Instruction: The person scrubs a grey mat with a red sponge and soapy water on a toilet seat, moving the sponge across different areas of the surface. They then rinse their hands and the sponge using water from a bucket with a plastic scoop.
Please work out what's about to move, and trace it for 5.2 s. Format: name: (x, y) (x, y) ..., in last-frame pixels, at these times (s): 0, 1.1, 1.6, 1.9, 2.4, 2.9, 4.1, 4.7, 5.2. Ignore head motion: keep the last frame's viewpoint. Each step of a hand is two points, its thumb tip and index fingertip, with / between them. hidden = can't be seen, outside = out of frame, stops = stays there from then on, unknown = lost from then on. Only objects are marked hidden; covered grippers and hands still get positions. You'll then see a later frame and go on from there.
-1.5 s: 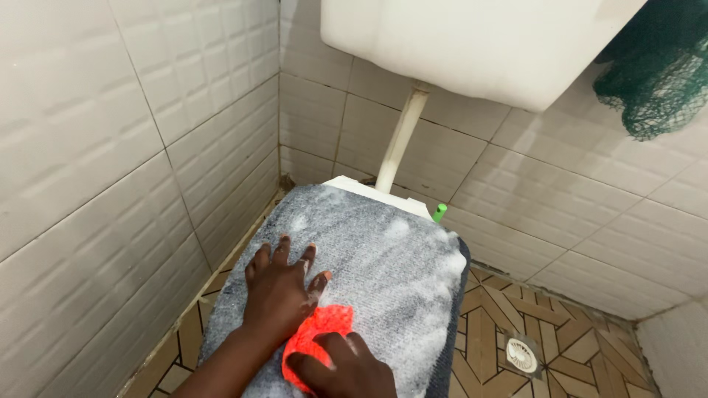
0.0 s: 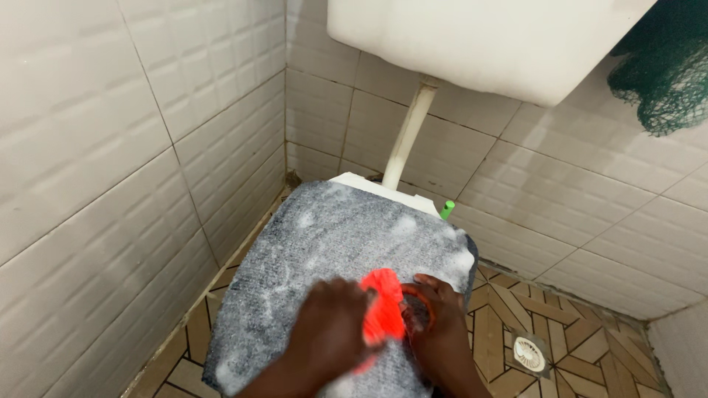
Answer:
red mesh sponge: (378, 310) (330, 286) (375, 332) (298, 263) (371, 335) (265, 258) (333, 345) (242, 328) (233, 287)
left hand: (382, 349)/(366, 305) (348, 291)/(320, 262) (393, 363)/(395, 309) (302, 266)/(299, 242) (385, 356)/(390, 323) (273, 252)/(251, 240) (351, 361)/(342, 315) (261, 308)/(251, 311) (242, 278)/(219, 280)
right hand: (403, 310)/(406, 288) (402, 309)/(396, 286) (402, 314)/(396, 284) (401, 310)/(396, 288) (404, 314)/(397, 286) (414, 325)/(397, 287) (393, 344)/(379, 303) (388, 375)/(373, 325) (371, 364)/(368, 316)

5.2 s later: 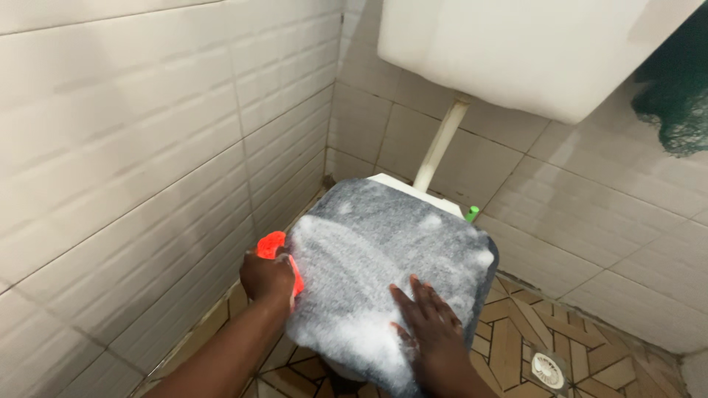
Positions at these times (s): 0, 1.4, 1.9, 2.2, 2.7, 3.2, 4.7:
red mesh sponge: (279, 259) (405, 333) (331, 246) (364, 271) (369, 274) (337, 254) (409, 291)
left hand: (287, 252)/(268, 252) (427, 334)/(431, 324) (335, 245)/(332, 221) (372, 278)/(376, 252) (369, 280)/(373, 247) (347, 257)/(340, 233) (364, 263)/(347, 233)
right hand: (394, 326)/(394, 287) (440, 286)/(433, 275) (433, 282)/(429, 275) (436, 280)/(432, 273) (432, 283)/(426, 274) (414, 289)/(410, 268) (390, 317)/(393, 289)

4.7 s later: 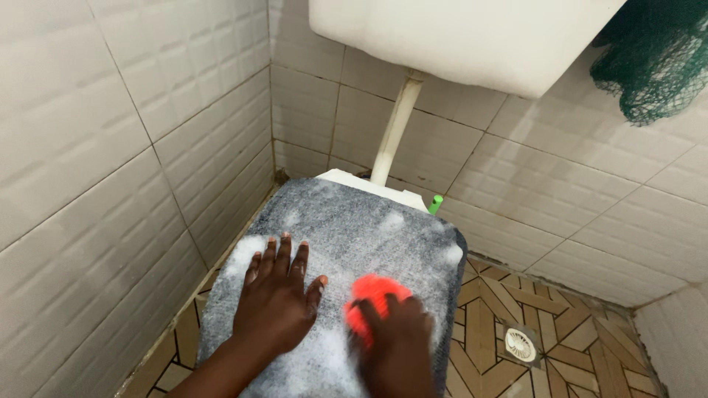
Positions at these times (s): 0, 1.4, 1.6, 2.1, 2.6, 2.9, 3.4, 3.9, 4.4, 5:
red mesh sponge: (376, 303) (417, 283) (340, 336) (431, 279) (360, 312) (458, 274) (323, 354) (417, 311) (332, 328) (435, 276)
right hand: (357, 336)/(358, 304) (403, 304)/(408, 283) (333, 375)/(327, 344) (428, 294)/(434, 271) (352, 341)/(355, 311) (447, 289)/(456, 269) (328, 373)/(323, 343) (420, 320)/(428, 294) (319, 362)/(316, 339) (424, 296)/(430, 274)

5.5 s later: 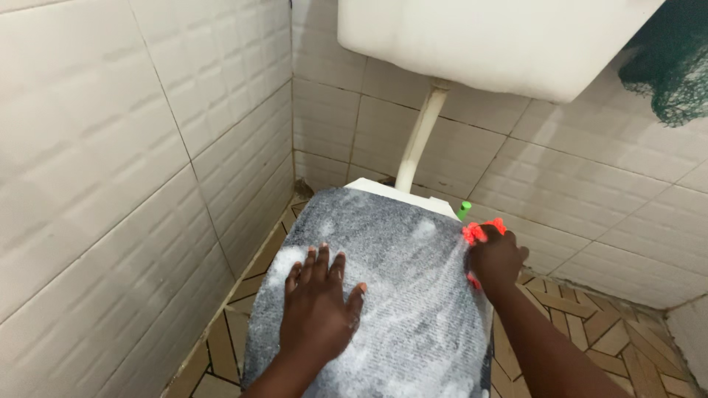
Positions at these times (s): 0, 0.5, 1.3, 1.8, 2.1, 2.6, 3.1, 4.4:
red mesh sponge: (482, 239) (339, 260) (294, 224) (284, 255) (324, 194) (318, 233) (367, 225) (398, 261)
left hand: (360, 284)/(336, 255) (319, 261)/(297, 243) (302, 258)/(254, 242) (300, 257)/(253, 244) (307, 251)/(262, 243) (302, 256)/(265, 244) (305, 252)/(283, 247) (322, 275)/(308, 259)
right hand: (479, 238)/(480, 228) (346, 280)/(329, 246) (294, 239)/(283, 225) (284, 260)/(274, 244) (320, 192)/(311, 182) (321, 256)/(315, 234) (373, 245)/(361, 224) (400, 285)/(395, 260)

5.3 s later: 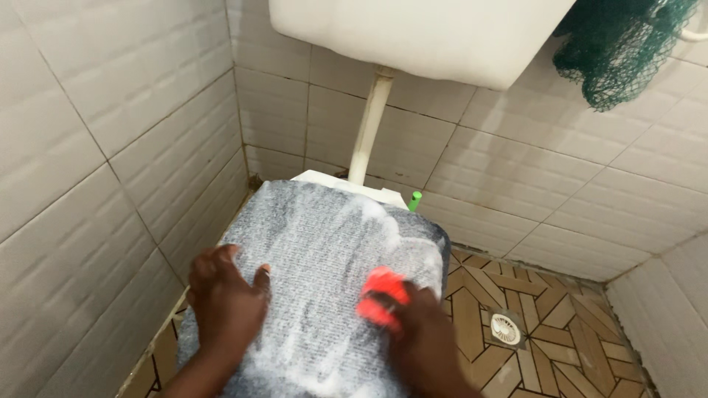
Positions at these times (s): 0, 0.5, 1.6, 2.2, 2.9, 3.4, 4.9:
red mesh sponge: (383, 296) (403, 310) (386, 281) (343, 300) (312, 195) (383, 197) (317, 383)
grey mat: (317, 296) (314, 298) (307, 311) stops
left hand: (266, 269)/(230, 251) (240, 254)/(215, 254) (304, 292)/(269, 253) (301, 287)/(271, 245) (304, 289)/(271, 250) (301, 287)/(268, 251) (271, 272)/(246, 243)
right hand: (391, 322)/(371, 296) (395, 297)/(397, 284) (386, 303)/(386, 278) (348, 328)/(334, 299) (308, 213)/(305, 191) (372, 208)/(379, 184) outside

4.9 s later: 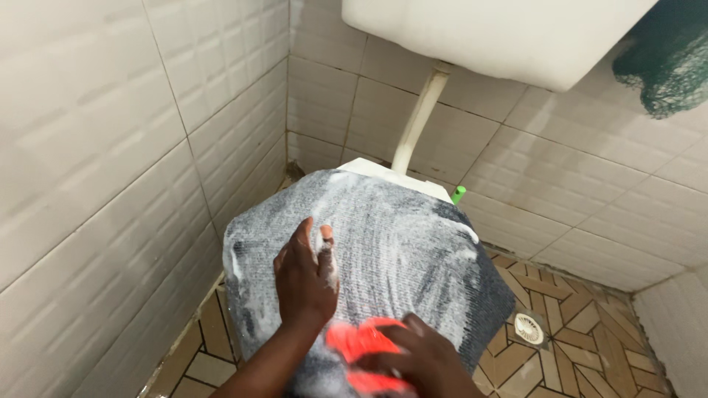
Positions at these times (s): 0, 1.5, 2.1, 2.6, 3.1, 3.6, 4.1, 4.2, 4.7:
red mesh sponge: (371, 352) (482, 289) (478, 275) (427, 290) (379, 334) (479, 275) (423, 281) (445, 248) (454, 252)
left hand: (329, 248)/(307, 219) (363, 274)/(332, 235) (383, 303)/(379, 256) (367, 293)/(375, 256) (364, 288)/(373, 253) (369, 286)/(373, 254) (366, 288)/(371, 254) (368, 286)/(373, 252) (366, 278)/(368, 250)
right hand: (373, 387)/(362, 368) (466, 302)/(465, 288) (466, 290)/(476, 264) (429, 319)/(417, 290) (392, 370)/(369, 330) (470, 290)/(473, 269) (421, 308)/(418, 270) (438, 267)/(443, 239) (448, 269)/(457, 247)

